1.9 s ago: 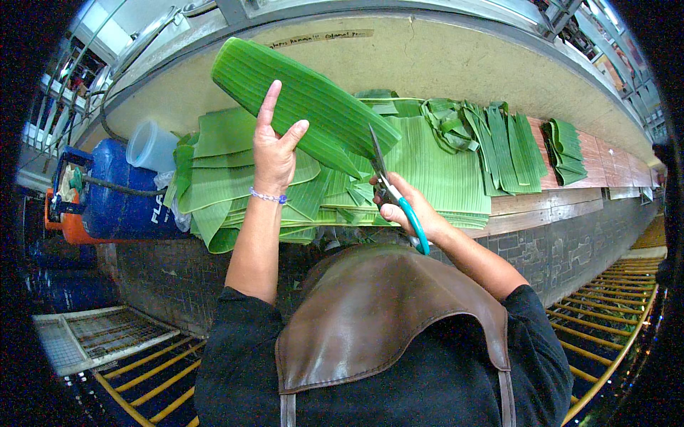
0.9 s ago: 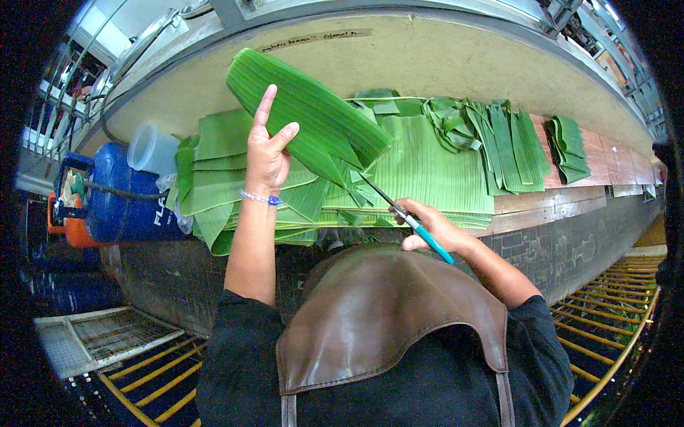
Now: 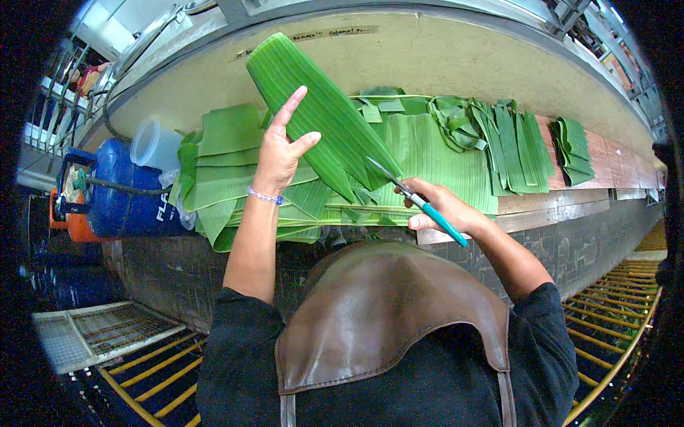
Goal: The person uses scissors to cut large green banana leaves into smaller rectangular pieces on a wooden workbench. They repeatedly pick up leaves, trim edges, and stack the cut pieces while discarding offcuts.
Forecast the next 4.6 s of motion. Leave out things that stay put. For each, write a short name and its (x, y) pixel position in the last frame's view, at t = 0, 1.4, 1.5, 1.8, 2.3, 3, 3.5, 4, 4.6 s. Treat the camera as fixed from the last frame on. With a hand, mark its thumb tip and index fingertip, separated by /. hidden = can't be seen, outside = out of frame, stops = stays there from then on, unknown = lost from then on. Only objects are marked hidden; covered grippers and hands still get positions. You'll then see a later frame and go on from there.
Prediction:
teal-handled scissors: (416, 199) (408, 198) (406, 198) (407, 200) (400, 178) (399, 179) (400, 181) (399, 180) (411, 152)
folded dark green banana leaf bundle: (317, 115) (320, 107) (320, 107) (298, 97) (300, 103) (302, 105) (308, 106) (316, 111) (355, 135)
left hand: (321, 138)/(304, 91) (322, 131)/(304, 83) (322, 130)/(304, 82) (296, 116)/(274, 76) (307, 123)/(278, 84) (311, 126)/(283, 86) (312, 130)/(284, 87) (320, 135)/(293, 92) (310, 163)/(327, 128)
right hand: (407, 230)/(401, 191) (400, 227)/(399, 204) (399, 227)/(399, 204) (397, 228)/(398, 193) (385, 200)/(383, 166) (387, 198)/(384, 171) (384, 205)/(386, 182) (383, 197)/(386, 182) (406, 157)/(417, 141)

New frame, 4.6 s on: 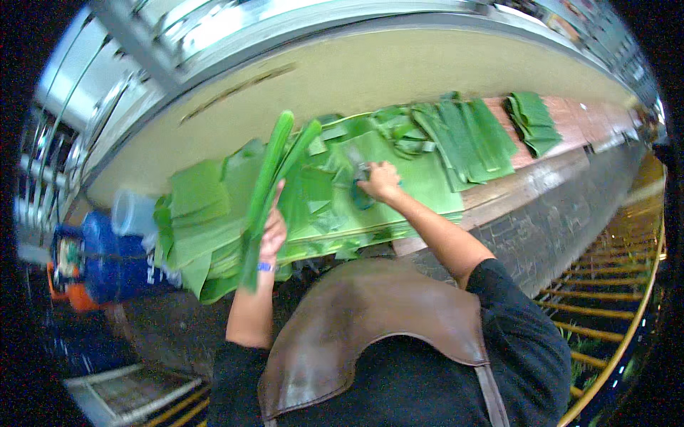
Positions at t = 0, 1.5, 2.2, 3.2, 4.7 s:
teal-handled scissors: (360, 176) (366, 173) (365, 171) (411, 200) (443, 207)
folded dark green banana leaf bundle: (273, 187) (486, 133) stops
large light green banana leaf sheet: (219, 226) (219, 226) (211, 220) (274, 181) (367, 187)
left hand: (255, 215)/(267, 177) (304, 246)/(300, 238) (266, 224)/(263, 219) (382, 210)/(386, 198) (305, 216)/(311, 186)
right hand: (358, 181)/(367, 163) (468, 113)/(470, 107) (376, 193)/(373, 171) (430, 182)/(402, 182) (437, 210)/(451, 195)

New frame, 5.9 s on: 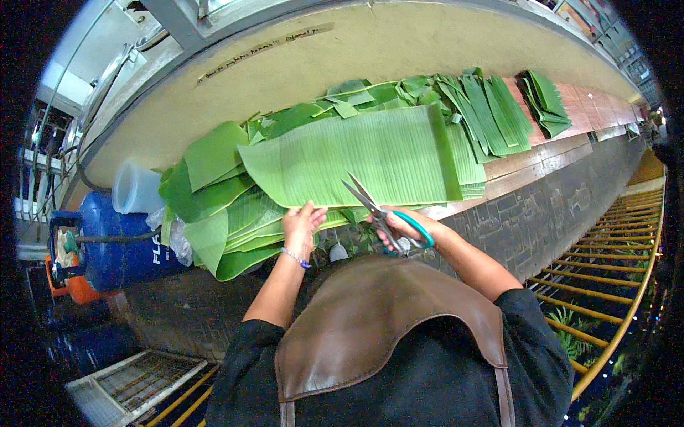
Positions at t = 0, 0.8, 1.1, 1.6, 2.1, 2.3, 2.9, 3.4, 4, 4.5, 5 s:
teal-handled scissors: (383, 217) (335, 233) (336, 227) (332, 229) (354, 225) (378, 211) (423, 190) (431, 147) (450, 136) (441, 220) (422, 232)
large light green banana leaf sheet: (358, 158) (356, 155) (359, 157) (364, 157) (360, 154) (372, 158) (372, 158) (372, 158) (357, 139) (373, 148) (380, 147)
small banana leaf end piece: hidden hidden hidden hidden (291, 147) (279, 147) (209, 113) (246, 156) stops
left hand: (311, 202)/(310, 203) (300, 176)/(295, 177) (302, 180)/(299, 181) (302, 182)/(297, 181) (299, 178)/(295, 176) (277, 171)/(277, 169) (224, 151)/(231, 152) (319, 193)/(304, 190) (324, 183)/(330, 181) (395, 201)/(405, 210) (402, 200)/(407, 209)
right hand: (385, 214)/(370, 221) (333, 221)/(327, 241) (333, 212)/(325, 229) (328, 211)/(321, 230) (342, 223)/(347, 230) (367, 208)/(371, 214) (414, 188)/(416, 195) (423, 142)/(423, 149) (447, 134)/(438, 137) (433, 215)/(431, 220) (414, 227)/(412, 233)

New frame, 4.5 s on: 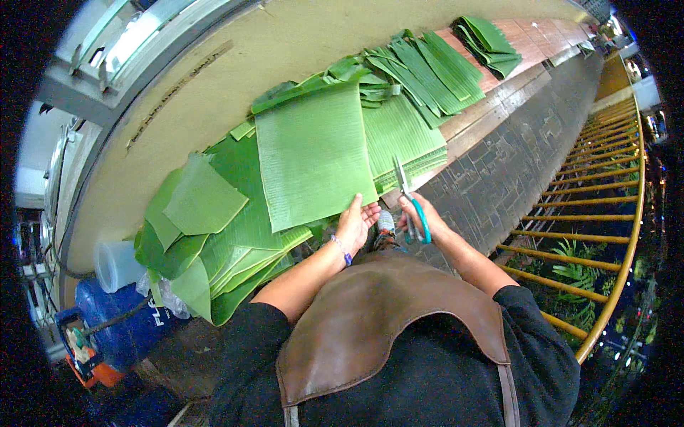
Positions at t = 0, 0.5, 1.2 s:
teal-handled scissors: (408, 200) (393, 218) (391, 218)
right hand: (399, 198)/(399, 202) (382, 216)/(384, 221) (381, 214)/(382, 220)

